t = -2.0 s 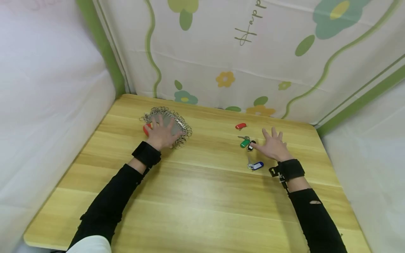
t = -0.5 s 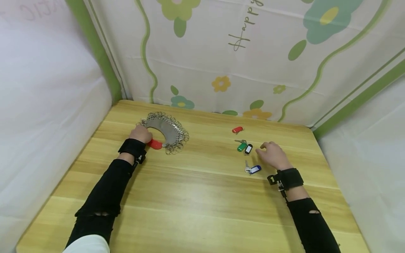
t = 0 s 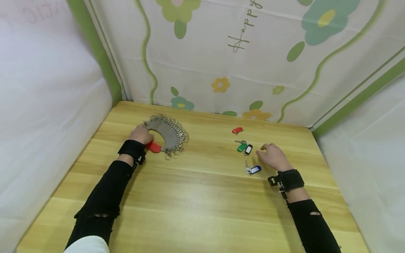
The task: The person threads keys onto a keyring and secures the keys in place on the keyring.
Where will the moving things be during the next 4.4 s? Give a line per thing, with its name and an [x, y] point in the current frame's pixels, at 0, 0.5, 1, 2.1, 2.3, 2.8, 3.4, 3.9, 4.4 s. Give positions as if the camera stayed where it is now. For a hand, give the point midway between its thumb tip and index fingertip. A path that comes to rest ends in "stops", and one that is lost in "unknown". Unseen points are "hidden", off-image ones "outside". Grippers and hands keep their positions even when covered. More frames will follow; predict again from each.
metal keyring plate with red handle: [165, 136] [164, 138] [166, 140] [173, 143] [172, 141] [183, 143] [179, 157] [175, 159] [174, 158]
left hand: [146, 138] [144, 133] [147, 129] [163, 124] [161, 123] [175, 127] [171, 142] [161, 146] [160, 142]

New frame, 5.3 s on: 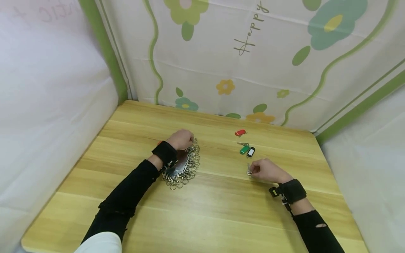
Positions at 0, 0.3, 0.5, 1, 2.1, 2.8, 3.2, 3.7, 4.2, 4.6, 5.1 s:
key with blue tag: [251, 171] [251, 171] [251, 172] [250, 166] [232, 155] [222, 147] [212, 141] [208, 139] [206, 140] stops
left hand: [189, 144] [194, 146] [195, 147] [196, 145] [197, 144] [197, 142] [199, 143] [199, 142] [199, 141] stops
right hand: [251, 176] [254, 175] [253, 174] [254, 171] [236, 150] [219, 142] [210, 139] [201, 140] [197, 142] stops

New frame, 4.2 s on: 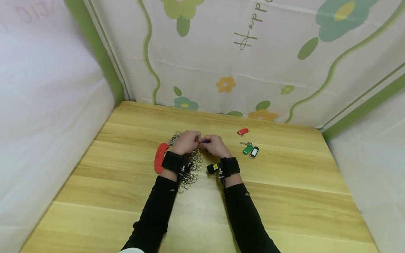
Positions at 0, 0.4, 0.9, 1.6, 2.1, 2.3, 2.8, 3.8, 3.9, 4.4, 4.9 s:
key with blue tag: [206, 141] [206, 141] [204, 141] [206, 149] [206, 149] [206, 149] [205, 149] [205, 148] [206, 148] [202, 150] [199, 150]

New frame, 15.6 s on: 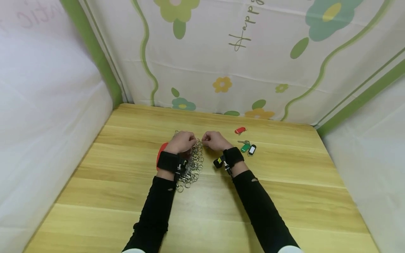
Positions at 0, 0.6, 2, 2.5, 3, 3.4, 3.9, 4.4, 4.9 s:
key with blue tag: [202, 144] [205, 139] stops
key with green tag: [245, 147] [245, 147] [245, 147] [245, 147] [246, 146] [243, 145] [239, 147] [232, 145] [230, 142]
left hand: [195, 142] [188, 145] [199, 150] [198, 148] [200, 150] [200, 150] [199, 150] [198, 145] [200, 145]
right hand: [202, 142] [202, 141] [253, 141] [254, 143] [250, 142] [247, 143] [243, 142] [235, 140] [226, 136]

